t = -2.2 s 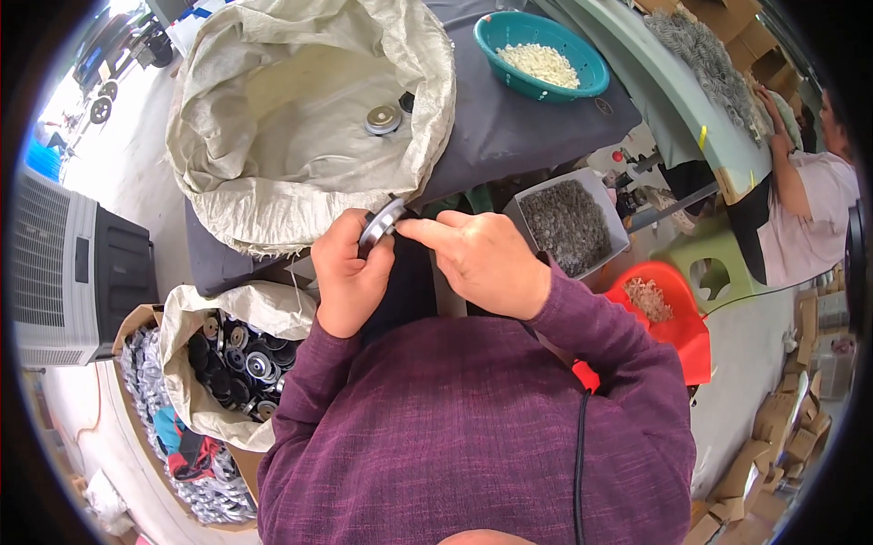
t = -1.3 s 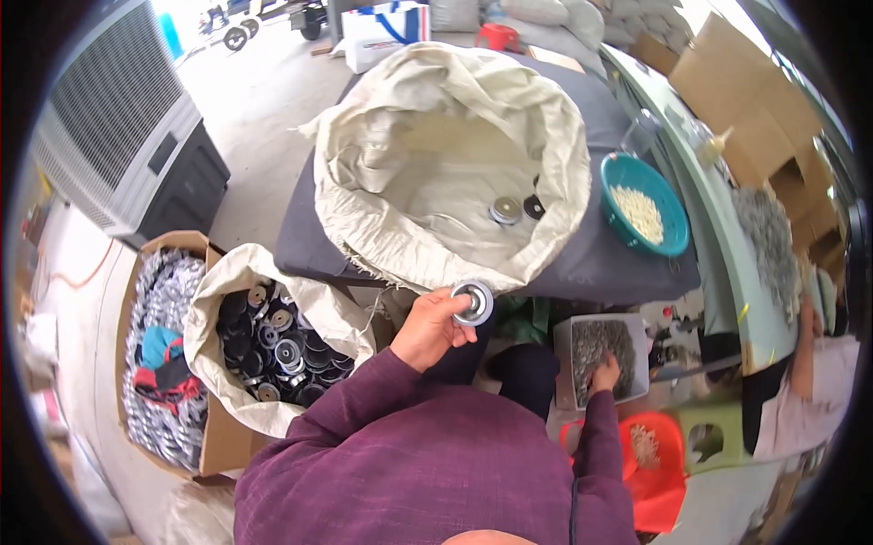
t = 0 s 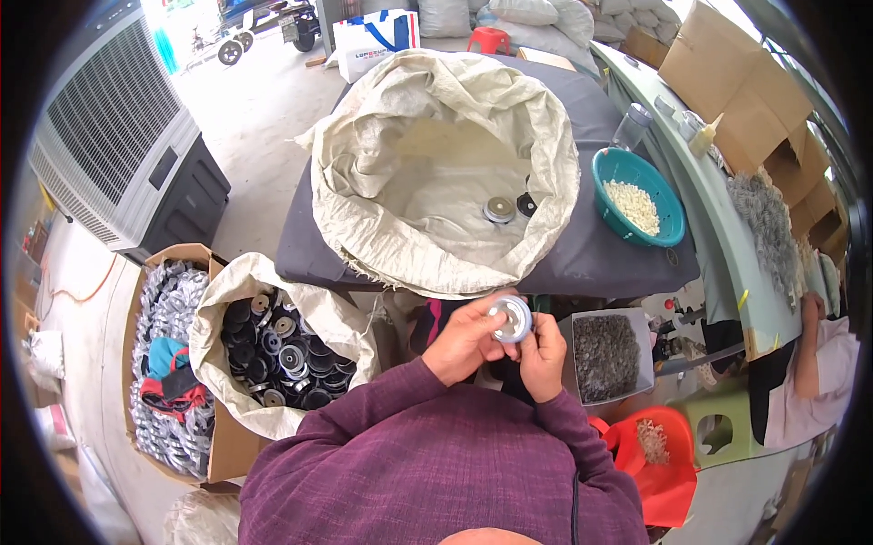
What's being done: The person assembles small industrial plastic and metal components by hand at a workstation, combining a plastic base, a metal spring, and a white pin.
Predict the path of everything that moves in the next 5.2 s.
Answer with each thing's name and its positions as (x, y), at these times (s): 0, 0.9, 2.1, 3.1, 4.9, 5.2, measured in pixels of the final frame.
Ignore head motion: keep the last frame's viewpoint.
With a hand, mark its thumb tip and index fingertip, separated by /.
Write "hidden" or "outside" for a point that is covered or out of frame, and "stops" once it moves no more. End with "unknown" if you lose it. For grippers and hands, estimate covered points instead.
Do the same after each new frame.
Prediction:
round black and silver disc assembly: (510, 319) (484, 318) hidden hidden hidden hidden
round black and silver disc assembly: (499, 210) (499, 210) (499, 210) (494, 204) (492, 289) (435, 287)
left hand: (502, 311)/(514, 290) (468, 290)/(477, 315) (282, 280)/(277, 264) (495, 212)/(490, 199) (478, 285)/(491, 286) (416, 285)/(427, 286)
right hand: (526, 323)/(526, 319) (641, 209)/(642, 210) (589, 341)/(585, 338) (529, 329)/(530, 318) (525, 324)/(522, 297) (597, 359)/(605, 345)

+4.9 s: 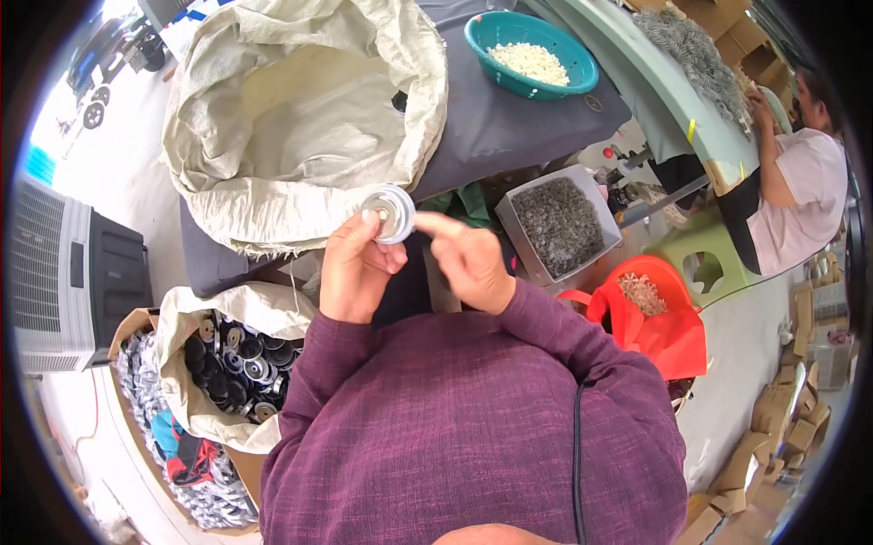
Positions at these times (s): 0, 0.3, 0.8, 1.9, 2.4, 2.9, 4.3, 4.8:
round black and silver disc assembly: (386, 215) (327, 241) (403, 237) (366, 255) (375, 263) (366, 283) (237, 346) hidden
thin metal pick tool: hidden hidden hidden (491, 188) (525, 167) (557, 125) (503, 198) hidden
left hand: (370, 218)/(386, 211) (309, 249)/(323, 244) (381, 236)/(408, 224) (342, 240)/(360, 254) (357, 252)/(373, 266) (347, 280)/(356, 283) (232, 340)/(221, 331) (314, 160)/(322, 139)
right hand: (444, 236)/(424, 209) (552, 232)/(555, 215) (494, 218)/(482, 207) (473, 195)/(465, 186) (513, 158)/(504, 153) (542, 121)/(537, 114) (491, 197)/(486, 198) (519, 218)/(515, 209)

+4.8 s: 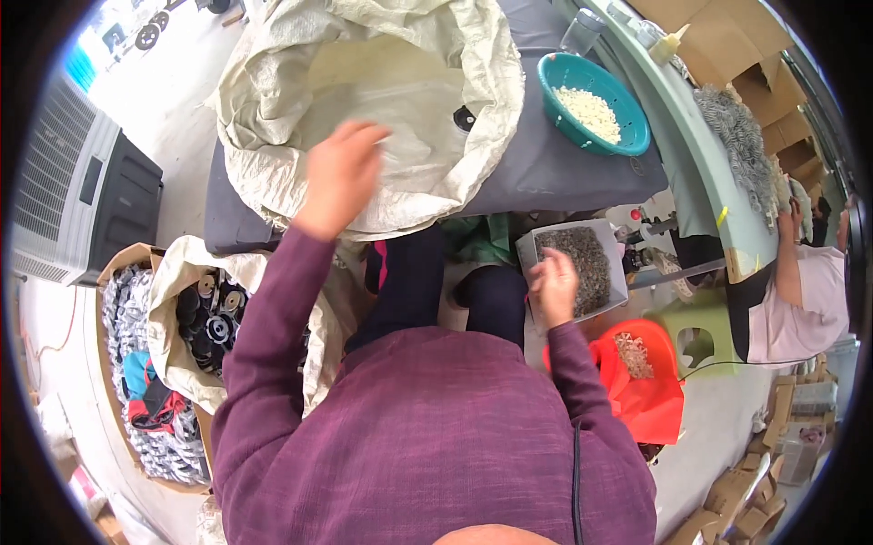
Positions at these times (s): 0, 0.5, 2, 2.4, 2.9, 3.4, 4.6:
round black and silver disc assembly: (464, 119) hidden (402, 118) (438, 247) (423, 251) (416, 257) (407, 250)
left hand: (373, 152)/(387, 133) (487, 116)/(481, 99) (374, 113)/(393, 113) (428, 257)/(441, 243) (417, 269)/(423, 251) (411, 272)/(410, 268) (396, 259)/(407, 248)
right hand: (546, 260)/(544, 250) (488, 284)/(489, 266) (502, 263)/(506, 240) (465, 260)/(453, 247) (479, 294)/(454, 262) (481, 294)/(450, 268) (570, 277)/(571, 268)

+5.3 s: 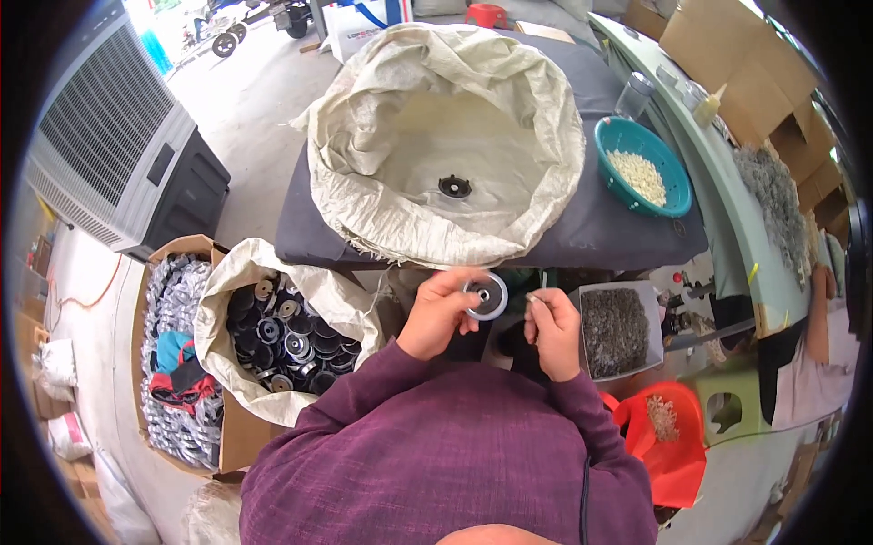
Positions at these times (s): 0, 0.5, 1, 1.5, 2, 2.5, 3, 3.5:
round black and silver disc assembly: (483, 296) (507, 348) (454, 318) (473, 302) (526, 301) (586, 313) (396, 324) (348, 342)
thin metal pick tool: (539, 302) (530, 331) (613, 248) (583, 269) (553, 288) hidden hidden hidden
left hand: (480, 299)/(489, 272) (519, 328)/(521, 336) (446, 282)/(457, 303) (446, 265)/(464, 284) (374, 278)/(383, 285) (303, 307)/(306, 305) (265, 298)/(277, 301) (438, 297)/(440, 323)
right hand: (534, 301)/(531, 300) (527, 330)/(525, 323) (608, 240)/(600, 236) (525, 265)/(515, 259) (540, 298)/(535, 288) (595, 313)/(594, 308) (407, 323)/(397, 302) (445, 310)/(443, 300)

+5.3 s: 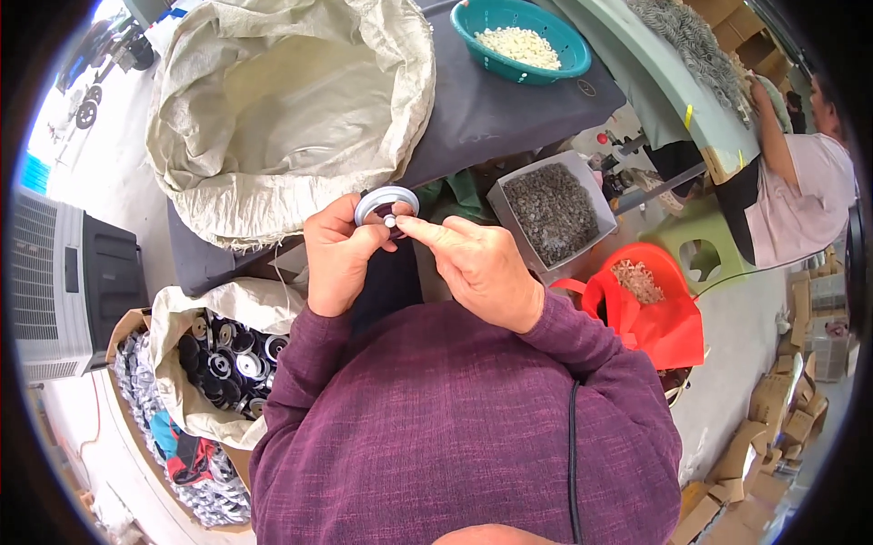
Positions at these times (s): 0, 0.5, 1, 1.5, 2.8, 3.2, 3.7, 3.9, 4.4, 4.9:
round black and silver disc assembly: (386, 210) (383, 213) (377, 220) (386, 211) (390, 235) (415, 275) (391, 283) (395, 263) (358, 264) (365, 252)
thin metal pick tool: hidden hidden hidden hidden (431, 230) (419, 240) (403, 254) (400, 208) hidden hidden
left hand: (382, 223)/(386, 217) (376, 228)/(376, 230) (373, 235)/(363, 233) (369, 212)/(386, 205) (371, 229)/(390, 206) (414, 251)/(420, 254) (369, 256)/(383, 273) (369, 235)/(385, 251) (326, 243)/(343, 260) (323, 241)/(345, 246)
right hand: (439, 245)/(407, 217) (451, 246)/(406, 220) (445, 246)/(402, 223) (428, 242)/(400, 218) (426, 236)/(422, 228) (423, 255)/(425, 247) (397, 262)/(396, 254) (396, 238)/(390, 233) (453, 173)/(446, 166) (408, 161)/(397, 149)

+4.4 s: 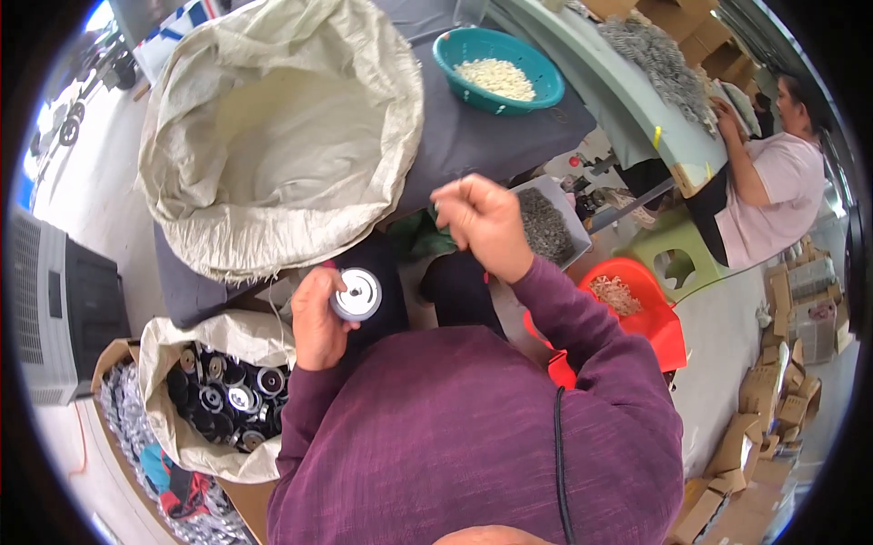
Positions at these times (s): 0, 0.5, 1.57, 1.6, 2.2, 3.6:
round black and silver disc assembly: (355, 294) (360, 283) (363, 270) (364, 271) (340, 282) (335, 309)
left hand: (324, 274)/(340, 290) (321, 272)/(342, 277) (206, 377)/(200, 378) (206, 375)/(201, 374) (243, 363)/(238, 359) (244, 349)/(242, 347)
right hand: (443, 205)/(437, 199) (401, 194)/(388, 183) (376, 257)/(359, 243) (377, 258)/(360, 244) (345, 270)/(334, 257) (343, 298)/(327, 281)

